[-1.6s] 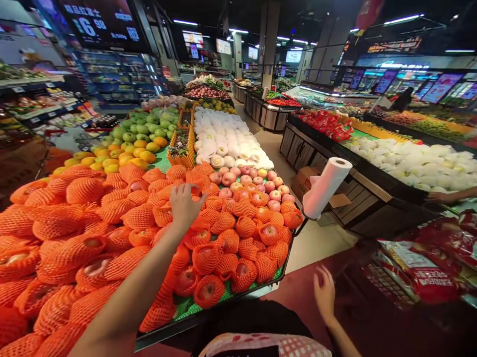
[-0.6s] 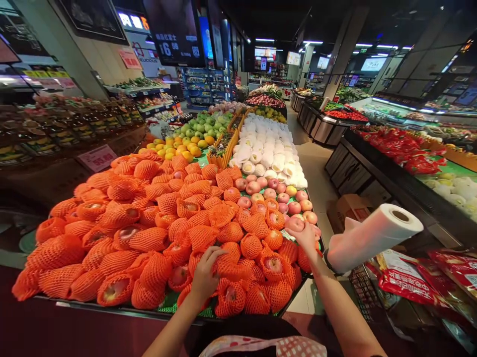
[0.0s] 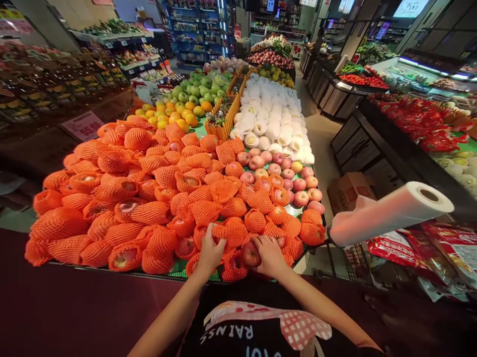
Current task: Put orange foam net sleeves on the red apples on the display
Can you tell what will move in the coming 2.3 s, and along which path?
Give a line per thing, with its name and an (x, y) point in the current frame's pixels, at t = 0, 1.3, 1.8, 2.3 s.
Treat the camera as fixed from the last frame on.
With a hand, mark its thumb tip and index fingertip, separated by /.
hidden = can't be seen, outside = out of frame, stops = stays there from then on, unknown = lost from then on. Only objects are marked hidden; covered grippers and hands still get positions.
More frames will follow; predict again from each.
red apple: (250, 255) hidden (249, 258) (248, 266)
orange foam net sleeve: (218, 235) (253, 264) (255, 285) (248, 276)
left hand: (223, 237)/(222, 233) (243, 269)/(241, 266) (257, 272)/(260, 259) (236, 260)/(239, 257)
right hand: (253, 266)/(251, 244) (270, 257)/(273, 253) (261, 274)/(255, 265) (269, 264)/(265, 260)

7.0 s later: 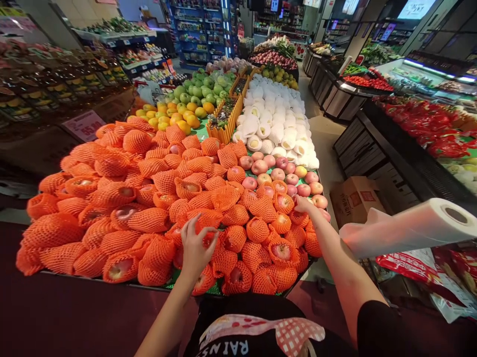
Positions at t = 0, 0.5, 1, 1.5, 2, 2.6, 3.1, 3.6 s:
red-yellow apple: hidden hidden (308, 196) (255, 263) (252, 266) (248, 270) (252, 267) (255, 264)
orange foam net sleeve: (205, 219) (205, 219) (194, 219) (211, 234) (243, 275) (252, 292) (259, 282) (249, 285)
left hand: (216, 232)/(216, 232) (205, 234)/(204, 225) (198, 235)/(191, 228) (210, 243)/(202, 242) (233, 265)/(227, 260) (256, 278)/(259, 262) (244, 264)/(238, 268) (247, 258)/(242, 262)

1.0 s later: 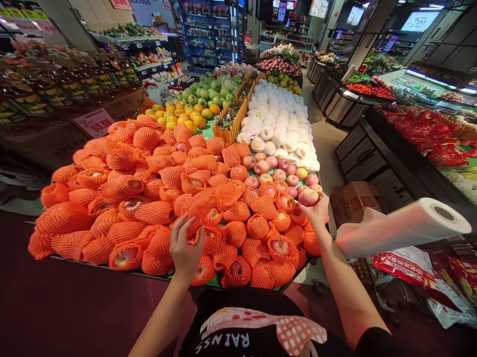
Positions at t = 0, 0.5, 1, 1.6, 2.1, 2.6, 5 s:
red-yellow apple: (308, 196) (255, 258) (252, 259) (248, 261) (252, 259) (255, 258) (257, 270)
orange foam net sleeve: (200, 211) (215, 227) (244, 266) (252, 283) (258, 274) (248, 277) (257, 263)
left hand: (202, 227)/(197, 219) (214, 234)/(206, 233) (235, 255)/(229, 251) (256, 269)/(259, 255) (245, 255)/(239, 260) (248, 251)/(242, 256) (247, 248)/(257, 251)
right hand: (300, 203)/(315, 192) (259, 273)/(251, 246) (264, 253)/(250, 249) (260, 260)/(265, 258) (272, 253)/(271, 252) (260, 275)/(254, 279) (272, 242)/(272, 247)

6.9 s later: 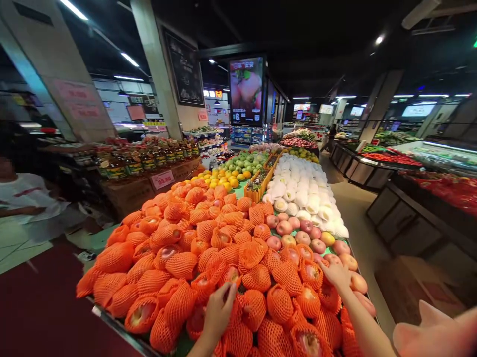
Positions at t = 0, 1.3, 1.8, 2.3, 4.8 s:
orange foam net sleeve: (252, 254) (252, 254) (252, 254) (250, 254) outside
left hand: (235, 284)/(233, 299) (217, 250)/(216, 250) (216, 250)/(216, 250) (245, 255)/(242, 248) outside

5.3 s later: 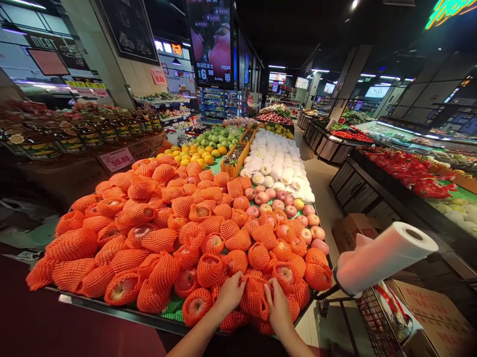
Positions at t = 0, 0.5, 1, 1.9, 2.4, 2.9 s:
red apple: hidden (261, 310) (265, 322) (289, 272) (290, 232) (290, 210)
orange foam net sleeve: (256, 297) (261, 310) (262, 317) (288, 274) (289, 234) (290, 211)
left hand: (246, 279)/(245, 285) (252, 281)/(260, 291) (252, 293)/(261, 303) (269, 299)/(272, 287) (268, 301)/(273, 302) (261, 286)/(267, 290)
right hand: (265, 284)/(265, 291) (274, 294)/(269, 288) (268, 287)/(266, 294) (291, 274)/(295, 259) unknown

